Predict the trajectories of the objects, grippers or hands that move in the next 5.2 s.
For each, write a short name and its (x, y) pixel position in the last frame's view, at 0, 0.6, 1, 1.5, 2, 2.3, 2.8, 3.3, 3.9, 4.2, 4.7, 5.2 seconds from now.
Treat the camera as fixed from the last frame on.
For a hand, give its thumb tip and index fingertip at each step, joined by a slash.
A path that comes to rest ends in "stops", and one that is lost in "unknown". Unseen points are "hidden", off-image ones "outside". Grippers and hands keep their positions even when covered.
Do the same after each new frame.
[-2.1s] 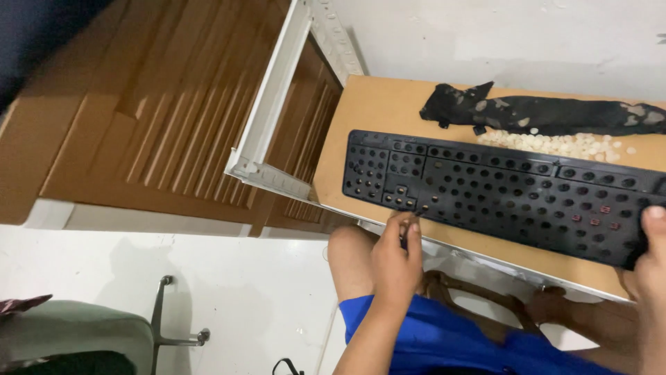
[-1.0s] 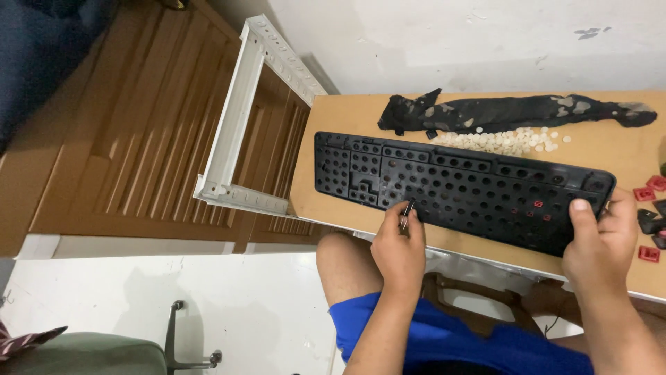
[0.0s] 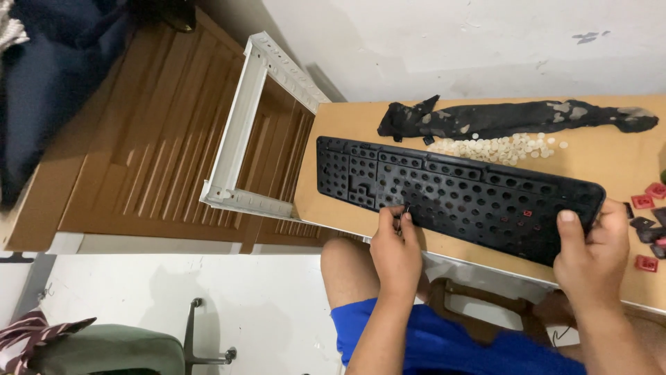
black binder clip with wire handles: (401, 220) (398, 221) (397, 212) (397, 214) (396, 219) (395, 219) (397, 215) (399, 214) (378, 237) (395, 242) (402, 223) (405, 222)
left hand: (405, 217)/(405, 217) (404, 216)/(406, 217) (404, 209)/(404, 208) (404, 214)/(404, 210) (402, 217)/(402, 214) (401, 217)/(401, 213) (404, 212)/(404, 208) (406, 211)/(407, 208) (387, 229)/(385, 227) (403, 236)/(398, 227) (406, 222)/(403, 212) (410, 222)/(407, 213)

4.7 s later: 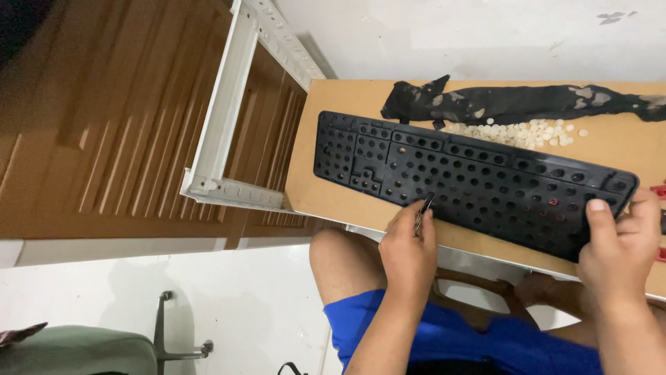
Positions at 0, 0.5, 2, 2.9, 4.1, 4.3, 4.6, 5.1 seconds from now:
black keyboard top shell: (464, 183) (469, 187) (473, 185) (469, 183) (503, 151) (509, 145) (436, 284) (409, 316)
black binder clip with wire handles: (421, 216) (425, 214) hidden (422, 257) (380, 284) (371, 274) hidden hidden
left hand: (426, 214)/(423, 203) (431, 214)/(427, 204) (432, 219)/(431, 190) (424, 260)/(421, 236) (390, 272)/(379, 288) (386, 266)/(392, 254) (366, 317)/(368, 297) (345, 338)/(344, 323)

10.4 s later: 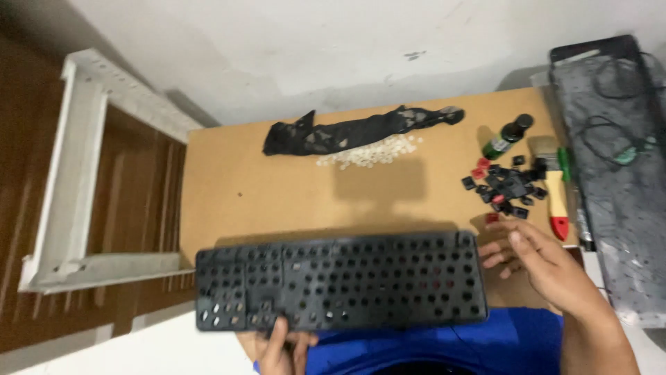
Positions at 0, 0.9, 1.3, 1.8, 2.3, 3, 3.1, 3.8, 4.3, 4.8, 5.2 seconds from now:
black keyboard top shell: (341, 283) (332, 223) (333, 215) (326, 248) (309, 258) (324, 217) (326, 215) (340, 212) (346, 209) stops
black binder clip with wire handles: hidden (265, 265) (316, 259) (364, 272) (313, 305) (337, 275) (342, 266) (384, 238) (388, 237) (392, 233) (393, 233)
left hand: (283, 313)/(291, 301) (276, 248)/(290, 282) (311, 263)/(319, 265) (370, 280)/(364, 269) (319, 301)/(315, 293) (341, 272)/(341, 262) (349, 263)/(347, 252) (389, 239)/(382, 231) (392, 238)/(386, 231) (395, 235)/(389, 230) (396, 233)/(394, 230)
right hand: (510, 235)/(489, 229) (441, 202)/(440, 216) (436, 197)/(437, 209) (426, 258)/(421, 237) (408, 261)/(396, 250) (412, 207)/(421, 171) (406, 230)/(409, 182) (404, 251)/(418, 184) (409, 251)/(422, 180) (417, 261)/(419, 186) (416, 261)/(418, 186)

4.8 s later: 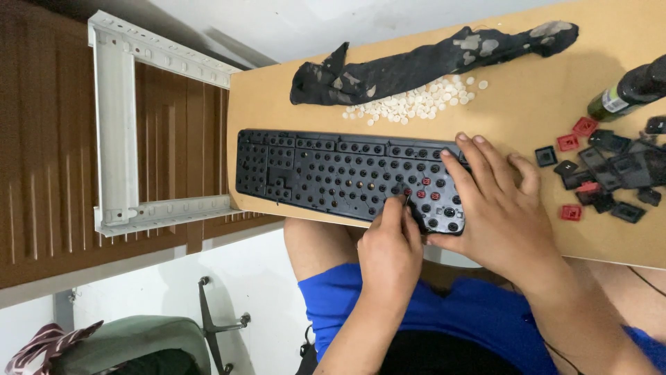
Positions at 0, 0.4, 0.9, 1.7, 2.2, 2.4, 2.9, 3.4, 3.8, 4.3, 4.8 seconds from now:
black binder clip with wire handles: (406, 208) (405, 210) (398, 212) (398, 209) (397, 204) (397, 202) (381, 212) (408, 214) (405, 210) hidden hidden
left hand: (407, 212)/(404, 204) (407, 210)/(407, 206) (403, 211)/(403, 206) (401, 213)/(401, 207) (397, 207)/(395, 206) (401, 214)/(396, 198) (385, 216)/(381, 199) (410, 221)/(406, 201) (408, 216)/(407, 198) (417, 217)/(410, 194) (415, 226)/(409, 193)

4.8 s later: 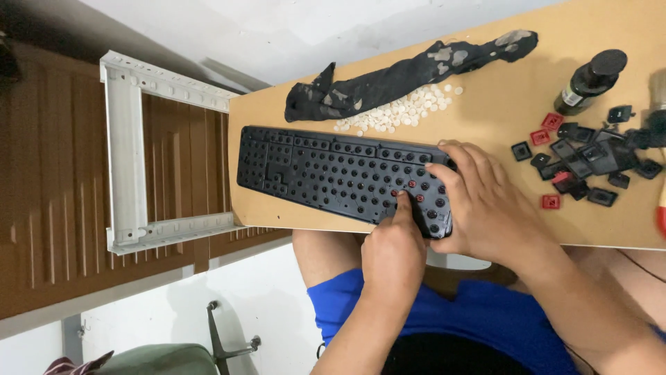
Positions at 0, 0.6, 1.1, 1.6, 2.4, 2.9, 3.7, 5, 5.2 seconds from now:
black keyboard top shell: (341, 179) (340, 180) (341, 179) (342, 180) (342, 181) (347, 180) (347, 179) (319, 177) (317, 181)
black binder clip with wire handles: hidden hidden hidden hidden (401, 207) (404, 204) (405, 206) (343, 222) (341, 226)
left hand: (407, 225)/(399, 194) (404, 219)/(395, 196) (410, 218)/(393, 194) (412, 235)/(397, 194) (406, 216)/(393, 208) (403, 210)/(393, 216) (409, 210)/(402, 225) (346, 224)/(364, 232) (344, 230)/(361, 240)
right hand: (428, 243)/(434, 164) (429, 245)/(433, 163) (432, 243)/(434, 166) (432, 247)/(436, 167) (428, 244)/(435, 166) (430, 243)/(436, 168) (431, 244)/(435, 170) (400, 213)/(409, 148) (391, 183)/(409, 179)

